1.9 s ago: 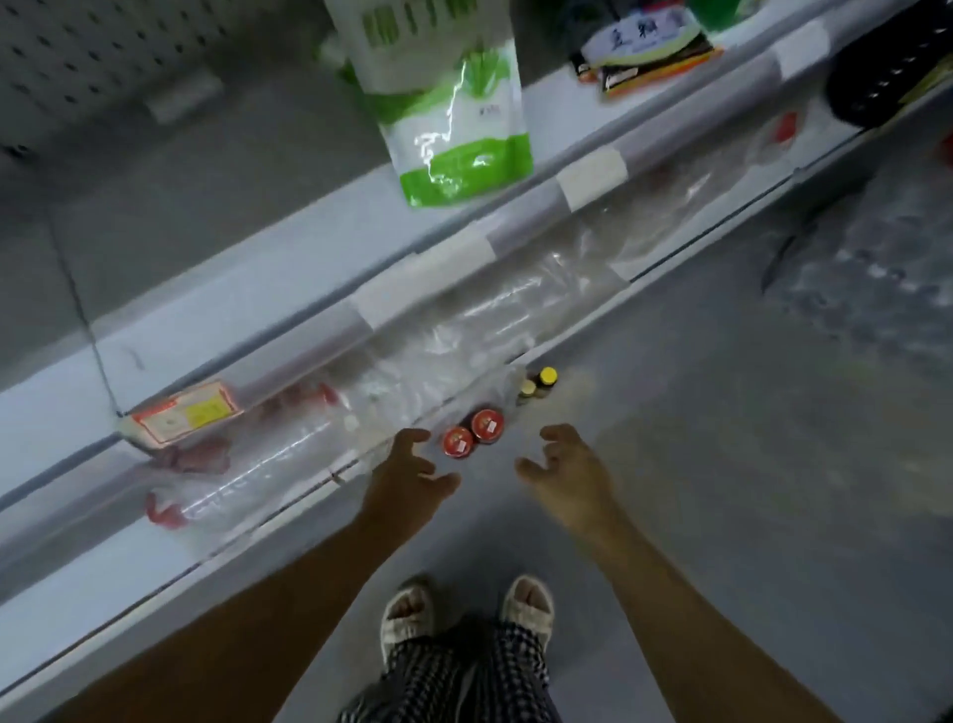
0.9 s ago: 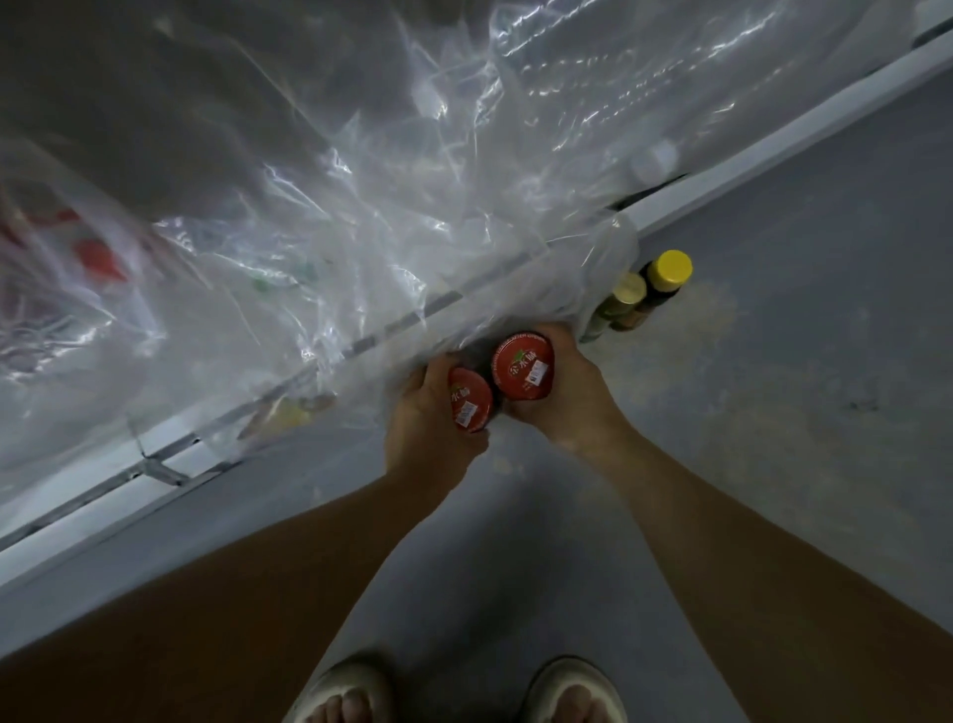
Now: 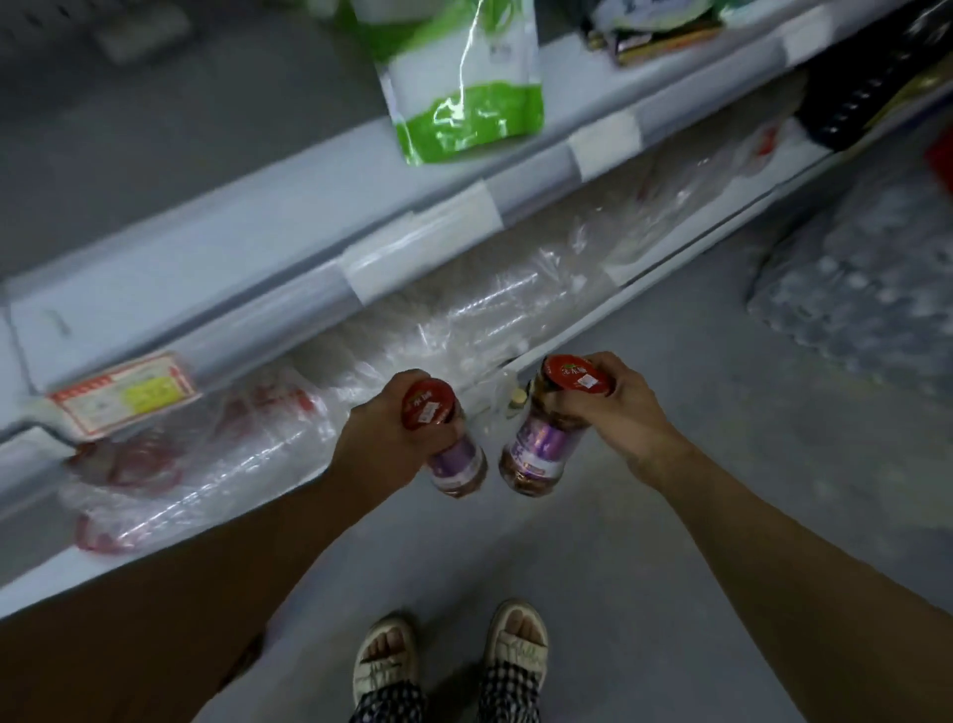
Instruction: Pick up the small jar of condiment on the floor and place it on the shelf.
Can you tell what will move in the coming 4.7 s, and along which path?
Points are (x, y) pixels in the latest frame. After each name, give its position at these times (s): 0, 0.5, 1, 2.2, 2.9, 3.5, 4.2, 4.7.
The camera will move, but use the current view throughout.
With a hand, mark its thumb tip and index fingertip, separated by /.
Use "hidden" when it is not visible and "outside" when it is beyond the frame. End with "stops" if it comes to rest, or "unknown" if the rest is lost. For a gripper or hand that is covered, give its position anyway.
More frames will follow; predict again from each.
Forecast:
left hand: (465, 422)/(435, 377) (503, 84)/(435, 88) unknown
right hand: (541, 402)/(562, 368) (828, 95)/(832, 84) unknown

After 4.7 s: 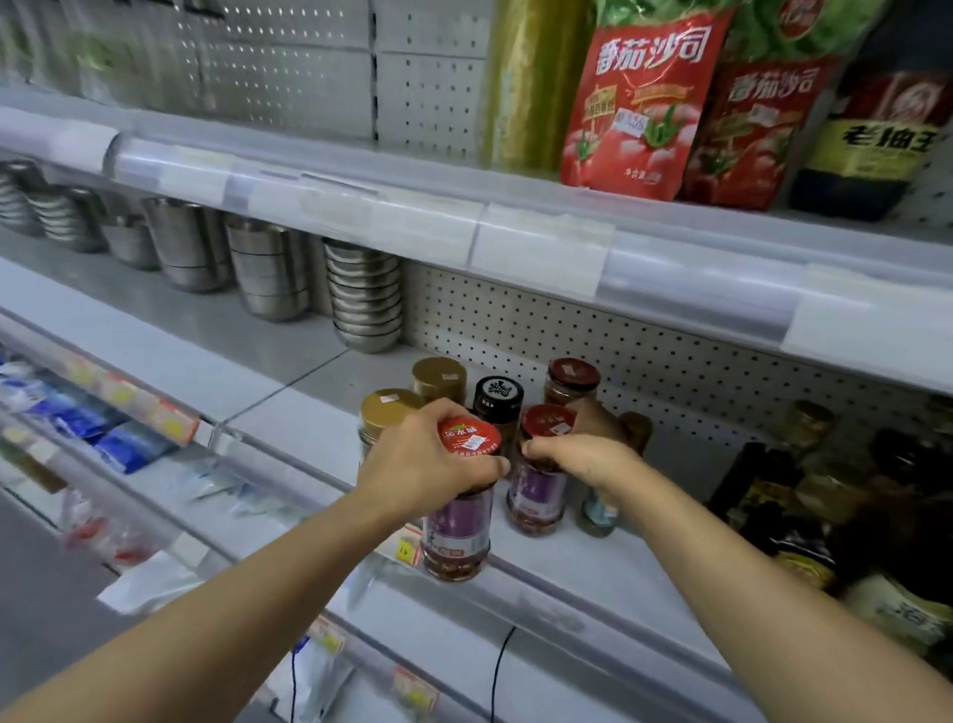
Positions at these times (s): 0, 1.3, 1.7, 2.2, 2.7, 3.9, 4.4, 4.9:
red-lidded jar with purple label: (460, 504) (457, 507) (461, 502) (505, 493) (536, 502) (534, 491) stops
red-lidded jar with purple label: (541, 471) (549, 456) (547, 452) (557, 444) (558, 425) stops
left hand: (511, 462)/(479, 422) (499, 465)/(472, 420) (504, 462)/(476, 417) (553, 459)/(519, 409) (591, 484)/(551, 427) (521, 440)/(519, 456) (549, 428)/(520, 408) (755, 531)/(743, 492)
right hand: (512, 447)/(543, 427) (551, 443)/(540, 387) (551, 441)/(543, 383) (556, 425)/(550, 376) (618, 396)/(588, 365) (550, 480)/(546, 450) (582, 461)/(599, 428) (746, 567)/(763, 507)

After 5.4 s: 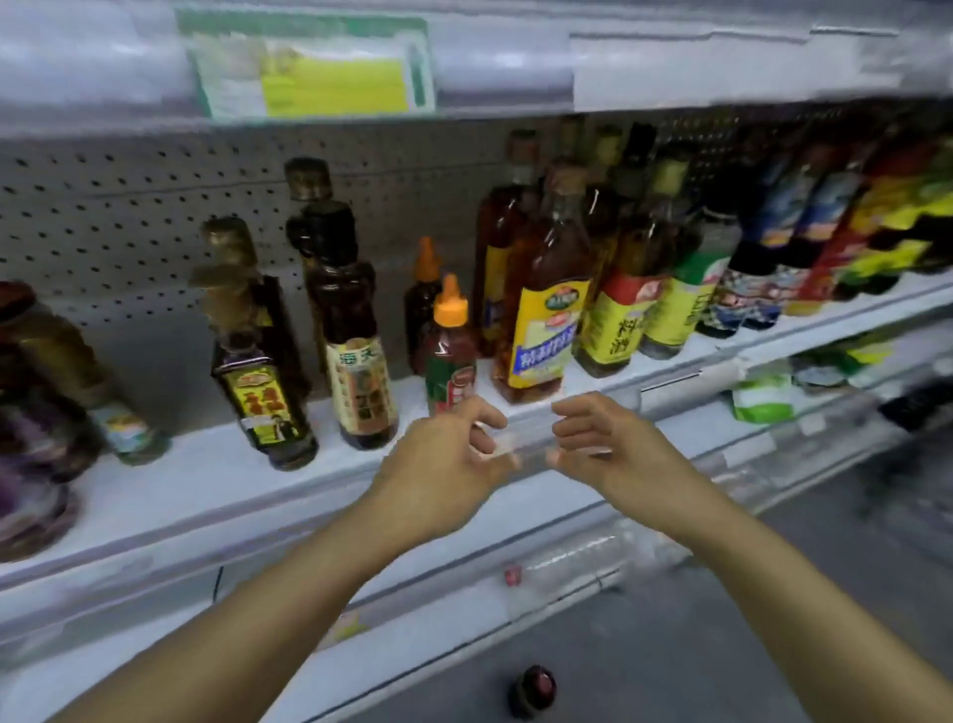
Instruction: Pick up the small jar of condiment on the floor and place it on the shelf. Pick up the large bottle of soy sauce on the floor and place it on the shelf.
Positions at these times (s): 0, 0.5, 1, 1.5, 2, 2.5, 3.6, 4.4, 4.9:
large soy sauce bottle with red cap: (532, 692) (532, 692) (532, 692) (532, 692) (532, 692) (532, 692) (554, 649) (635, 665) (842, 685)
left hand: (520, 453)/(511, 422) (680, 554)/(659, 525) (718, 574)/(703, 546) (649, 584)/(631, 560) (575, 641)/(568, 618) (535, 686)/(533, 648) (585, 628)/(586, 622) (662, 614)/(658, 603) (818, 597)/(816, 587)
right hand: (541, 454)/(546, 409) (721, 552)/(724, 524) (782, 604)/(793, 582) (708, 608)/(712, 585) (617, 666)/(631, 645) (546, 714)/(571, 692) (540, 661)/(566, 642) (614, 651)/(645, 661) (805, 662)/(862, 682)

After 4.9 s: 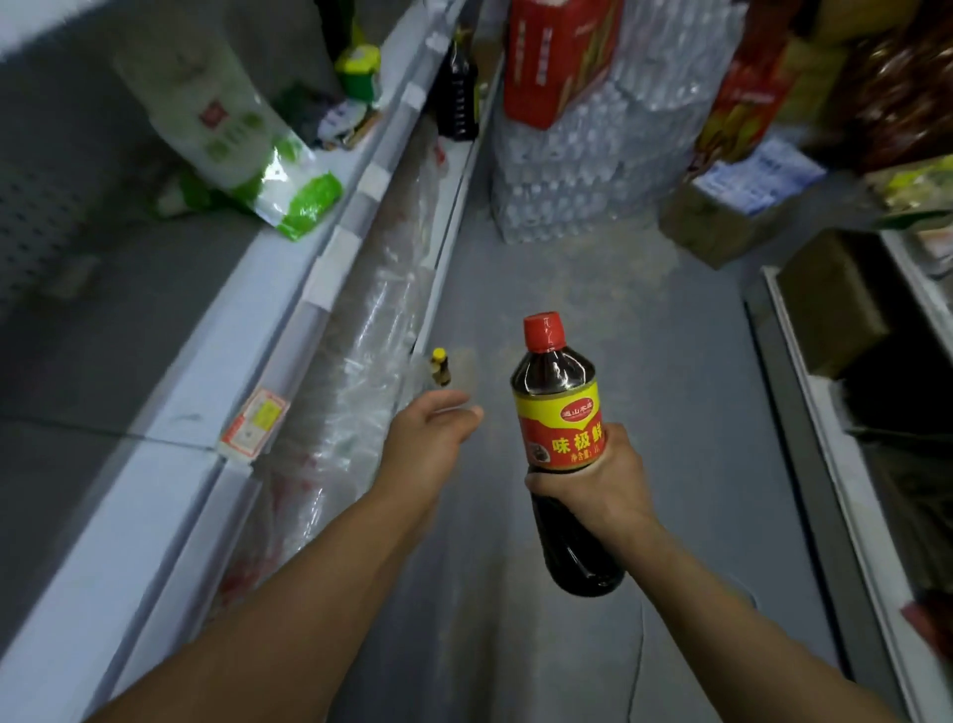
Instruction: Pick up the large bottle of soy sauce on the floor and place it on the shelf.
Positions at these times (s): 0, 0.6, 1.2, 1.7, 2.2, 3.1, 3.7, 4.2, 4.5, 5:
large soy sauce bottle with red cap: (564, 455) (754, 36) outside outside outside outside outside outside outside outside
left hand: (476, 405)/(470, 388) outside outside outside outside outside outside outside outside outside
right hand: (524, 481)/(574, 433) (656, 140)/(727, 66) outside outside outside outside outside outside outside outside

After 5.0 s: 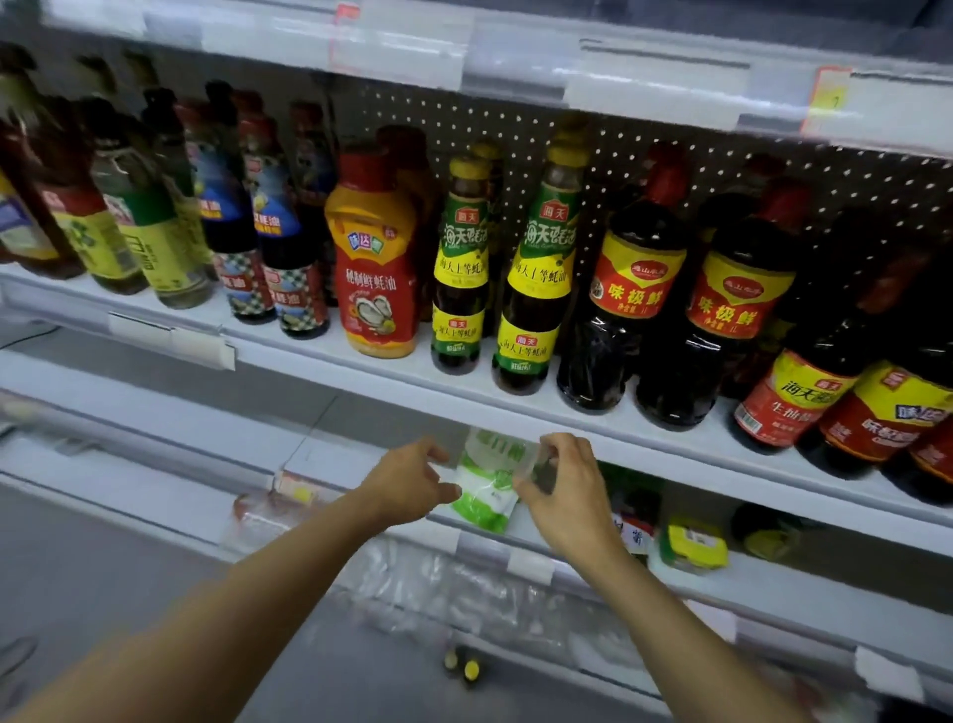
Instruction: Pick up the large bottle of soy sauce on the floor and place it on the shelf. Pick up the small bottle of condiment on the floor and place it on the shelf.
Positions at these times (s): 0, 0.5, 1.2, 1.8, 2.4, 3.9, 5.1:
small clear bottle with gold cap: (451, 659) (451, 659) (451, 659) (451, 659) (453, 660) (147, 697) outside
small dark bottle with yellow cap: (472, 672) (472, 672) (472, 672) (472, 672) (480, 670) (246, 591) outside
left hand: (465, 486)/(447, 459) (368, 548)/(353, 530) (436, 680)/(408, 671) (451, 700)/(428, 689) (459, 669)/(444, 653) (125, 669)/(142, 666) outside
right hand: (516, 476)/(538, 440) (426, 556)/(442, 517) (469, 635)/(462, 604) (482, 689)/(477, 656) (473, 690)/(470, 662) (221, 581)/(221, 591) outside

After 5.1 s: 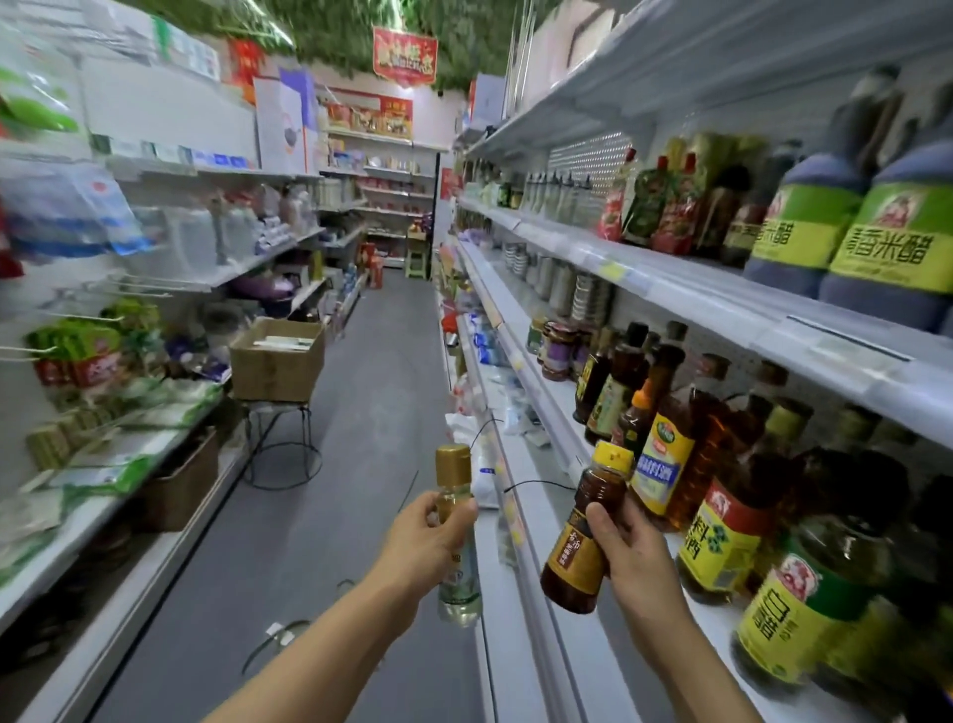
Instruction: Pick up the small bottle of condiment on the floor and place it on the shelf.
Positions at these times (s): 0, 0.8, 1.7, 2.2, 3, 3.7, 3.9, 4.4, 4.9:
small clear bottle with gold cap: (456, 534) (436, 377) (547, 346) (566, 355) (570, 361) (568, 361) (568, 360) (561, 350) (561, 350)
small dark bottle with yellow cap: (587, 528) (518, 397) (553, 361) (560, 357) (574, 368) (581, 378) (580, 376) (562, 349) (562, 349)
left hand: (473, 491)/(472, 495) (451, 360)/(452, 367) (558, 340)/(560, 342) (576, 351)/(581, 353) (551, 372)/(565, 372) (549, 376)/(564, 375) (549, 375)/(565, 374) (543, 360)/(554, 355) (527, 344)/(533, 341)
right hand: (585, 505)/(579, 491) (521, 379)/(525, 373) (554, 355)/(562, 351) (563, 354)/(580, 354) (574, 364)/(596, 364) (560, 393)/(589, 384) (559, 392)/(589, 383) (545, 364)/(578, 353) (522, 348)/(546, 335)

